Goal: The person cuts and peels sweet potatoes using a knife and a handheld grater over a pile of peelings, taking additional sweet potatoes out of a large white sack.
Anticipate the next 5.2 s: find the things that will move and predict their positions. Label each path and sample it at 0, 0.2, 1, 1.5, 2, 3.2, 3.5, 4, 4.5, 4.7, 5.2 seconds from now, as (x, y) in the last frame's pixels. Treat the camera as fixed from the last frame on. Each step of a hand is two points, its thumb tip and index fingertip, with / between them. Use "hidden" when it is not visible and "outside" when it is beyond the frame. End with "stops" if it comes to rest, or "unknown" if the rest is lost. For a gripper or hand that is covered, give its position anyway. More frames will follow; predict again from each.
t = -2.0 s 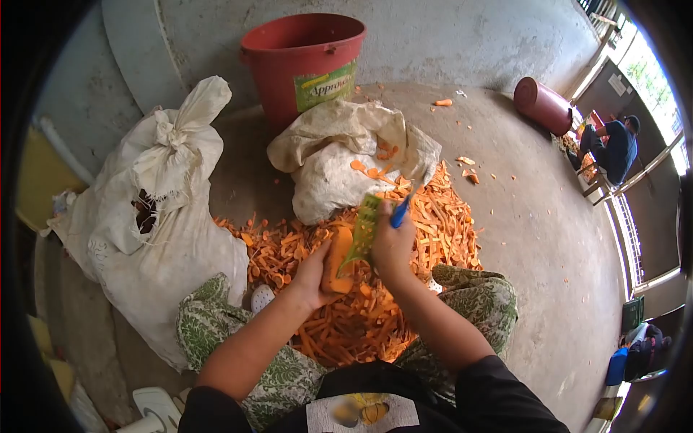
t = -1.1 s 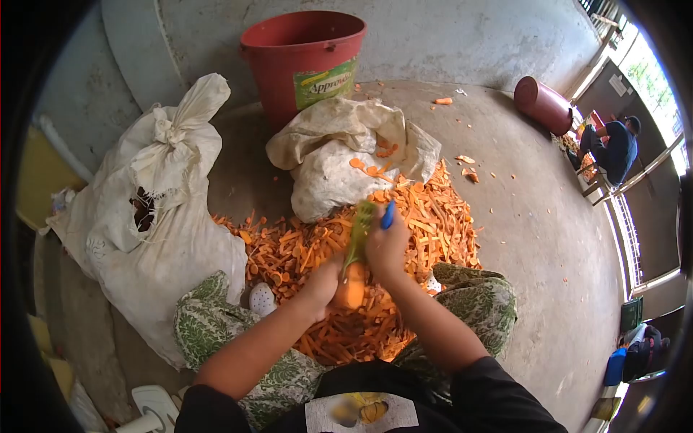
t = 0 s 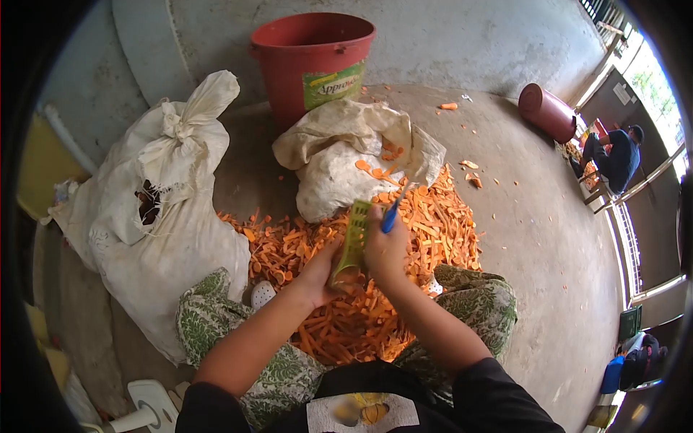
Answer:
green handheld grater-peeler: (354, 239) (374, 226) (366, 234) (393, 216) (420, 202) (355, 247) (413, 205) (408, 205) (385, 254) (376, 238) (436, 195)
blue-handled knife: (395, 207) (409, 199) (407, 210) (441, 190) (463, 186) (386, 216) (457, 186) (447, 190) (406, 212) (424, 201) (478, 184)
tapered orange sweet potato: (345, 276) (353, 282) (348, 267) (346, 270) (363, 278) (352, 284) (359, 275) (367, 284) (335, 251) (350, 265) (368, 284)
left hand: (341, 238)/(361, 247) (347, 247)/(364, 259) (341, 240)/(362, 251) (344, 241)/(363, 255) (358, 251)/(378, 267) (345, 244)/(366, 254) (356, 253)/(374, 266) (365, 261)/(381, 277) (328, 230)/(347, 239) (345, 240)/(365, 249) (365, 261)/(380, 275)
right hand: (378, 205)/(373, 220) (397, 197)/(392, 208) (389, 207)/(385, 214) (418, 190)/(404, 196) (445, 186)/(432, 192) (371, 218)/(373, 222) (438, 185)/(425, 191) (432, 186)/(423, 190) (390, 217)/(393, 229) (395, 206)/(387, 220) (453, 179)/(438, 186)

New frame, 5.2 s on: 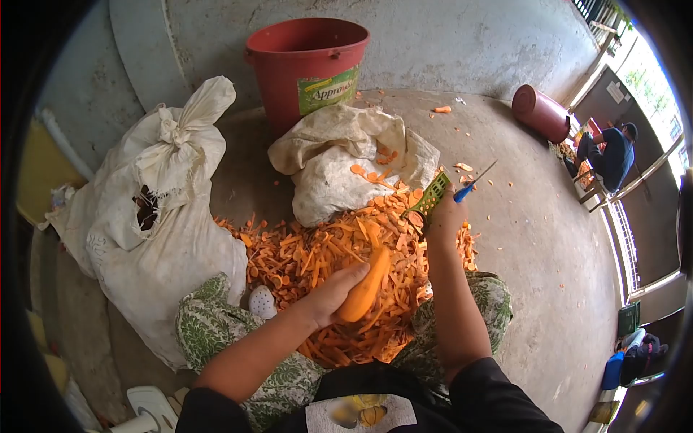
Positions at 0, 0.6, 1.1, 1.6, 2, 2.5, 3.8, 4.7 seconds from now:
green handheld grater-peeler: (430, 197) (438, 196) (382, 280) (384, 282) (365, 294) (368, 275) (400, 248) (424, 243)
blue-handled knife: (471, 185) (480, 178) (369, 244) (364, 244) (361, 227) (356, 233) (400, 206) (428, 200)
tapered orange sweet potato: (365, 285) (359, 289) (337, 264) (354, 309) (359, 270) (337, 245) (337, 261) hidden
left hand: (362, 262)/(377, 276) (358, 268)/(374, 284) (354, 266)/(356, 253) (354, 321)/(368, 298) (366, 286)/(372, 259) (341, 267)/(336, 238) (350, 278)/(341, 243) (181, 168)/(179, 160)
right hand: (447, 181)/(432, 188) (456, 182)/(446, 184) (375, 256)/(380, 254) (374, 262)/(375, 260) (343, 254)/(336, 249) (362, 249)/(367, 245) (406, 225)/(409, 228) (425, 215)/(431, 220)

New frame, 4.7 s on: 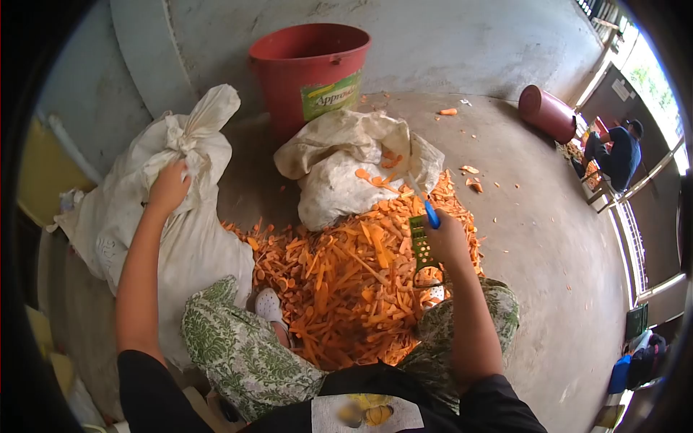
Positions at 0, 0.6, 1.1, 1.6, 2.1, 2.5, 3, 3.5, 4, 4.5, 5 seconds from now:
green handheld grater-peeler: (423, 248) (395, 249) (382, 245) (379, 247) (379, 250) (385, 250) (383, 258) (387, 263) (406, 233) (371, 251) (364, 256)
blue-handled knife: (428, 205) (391, 213) (378, 215) (373, 217) (372, 221) (380, 216) (380, 219) (403, 217) (453, 207) (406, 213) (393, 218)
thick orange sweet potato: hidden hidden hidden hidden hidden (152, 195) (280, 226) (355, 256) (361, 261) (363, 283) (360, 287)
left hand: (186, 176)/(184, 167) (171, 212)/(170, 219) (182, 215)/(177, 208) (182, 212)/(176, 208) (181, 205)/(175, 203) (155, 198)/(152, 193) (236, 209)/(269, 203) (329, 243)/(348, 246) (354, 255)/(374, 256) (355, 248)/(380, 261) (353, 257)/(374, 266)
right hand: (425, 220)/(431, 225) (395, 226)/(401, 225) (382, 226)/(388, 225) (378, 229)/(384, 226) (378, 231)/(382, 227) (386, 231)/(390, 226) (381, 233)/(390, 236) (388, 234)/(391, 244) (429, 206)/(416, 217) (385, 219)/(382, 234) (377, 223)/(378, 238)

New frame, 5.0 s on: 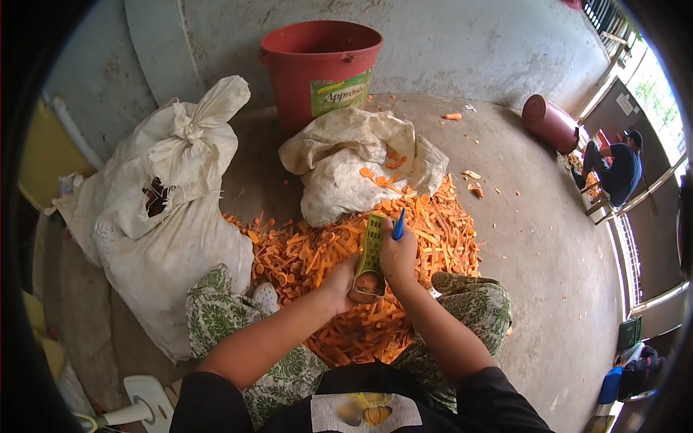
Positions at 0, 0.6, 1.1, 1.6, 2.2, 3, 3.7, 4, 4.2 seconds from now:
green handheld grater-peeler: (371, 251) (391, 229) (368, 250) (401, 224) (430, 212) (377, 240) (360, 256) (426, 211) (383, 234)
blue-handled knife: (402, 215) (432, 202) (401, 218) (442, 200) (466, 197) (418, 213) (385, 227) (460, 198) (428, 201)
left hand: (360, 252)/(380, 262) (354, 250)/(374, 266) (358, 250)/(377, 262) (356, 255)/(376, 270) (366, 262)/(380, 284) (355, 251)/(372, 270) (356, 253)/(373, 267) (372, 271)/(382, 288) (358, 255)/(372, 271)
right hand: (386, 220)/(386, 235) (412, 203)/(401, 211) (385, 218)/(384, 232) (422, 200)/(412, 214) (448, 198)/(438, 209) (398, 210)/(389, 217) (380, 225)/(379, 230) (441, 197)/(430, 204) (403, 205)/(397, 219)

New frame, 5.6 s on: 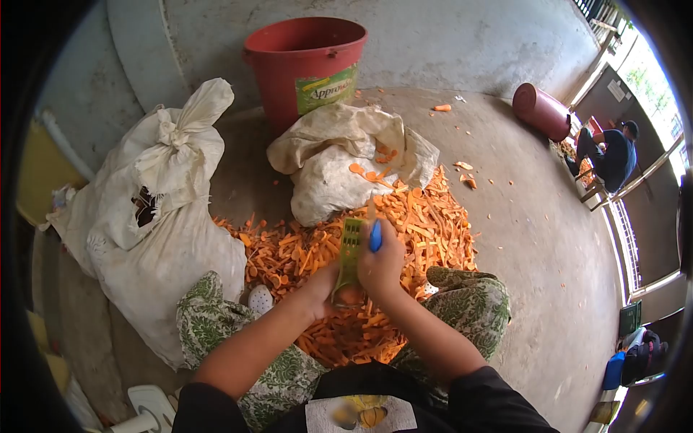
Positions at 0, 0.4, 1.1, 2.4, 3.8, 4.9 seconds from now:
green handheld grater-peeler: (350, 255) (367, 242) (349, 256) (358, 244) (373, 263) (352, 288)
blue-handled knife: (375, 224) (407, 211) (381, 224) (400, 208) (369, 238) (335, 257)
thick orange sweet potato: (348, 292) (346, 287) (346, 291) (344, 283) (341, 291) (316, 250)
left hand: (345, 252)/(364, 268) (348, 257)/(367, 269) (342, 253)/(363, 265) (339, 252)/(361, 262) (350, 307)/(353, 275) (323, 267)/(317, 241)
right hand: (367, 227)/(372, 228) (390, 209)/(384, 215) (364, 226)/(366, 230) (378, 212)/(371, 225) (371, 253)/(377, 257) (351, 267)/(354, 262)

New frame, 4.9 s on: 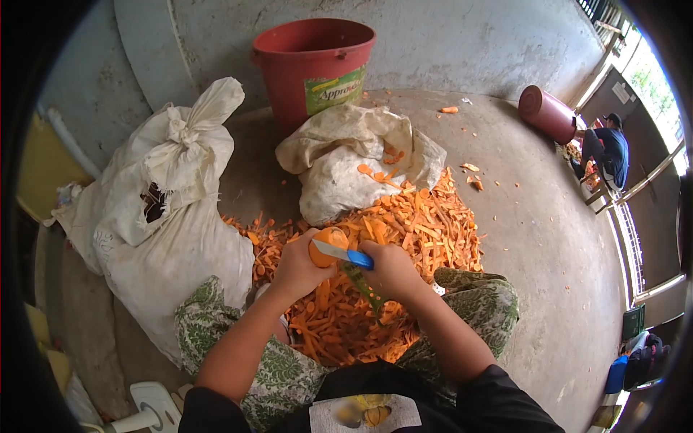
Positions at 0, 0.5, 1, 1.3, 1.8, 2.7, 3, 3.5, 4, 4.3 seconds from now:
green handheld grater-peeler: (363, 285) (371, 289) (368, 282) (375, 290) (395, 263) (433, 263) (412, 258) (402, 254) (415, 248) (411, 244)
blue-handled knife: (346, 254) (352, 256) (357, 252) (369, 261) (379, 224) (437, 226) (402, 226) (394, 226) (413, 222) (410, 218)
thick orange sweet potato: (328, 247) (331, 244) (336, 248) (348, 265) (298, 258) hidden hidden hidden hidden hidden
left hand: (335, 264)/(328, 238) (339, 262)/(333, 236) (338, 265)/(333, 241) (354, 286)/(354, 260) (275, 263)/(290, 249) (170, 218)/(168, 222) (181, 215)/(180, 223) (176, 204)/(173, 210) (181, 176)/(180, 180) (176, 168)/(180, 168)
right hand: (362, 264)/(365, 259) (372, 267)/(375, 259) (370, 260)/(370, 256) (371, 268)/(376, 272) (396, 241)/(398, 241) (429, 238)/(436, 240) (410, 236)/(416, 234) (402, 237)/(404, 232) (416, 231)/(420, 228) (413, 228)/(418, 225)

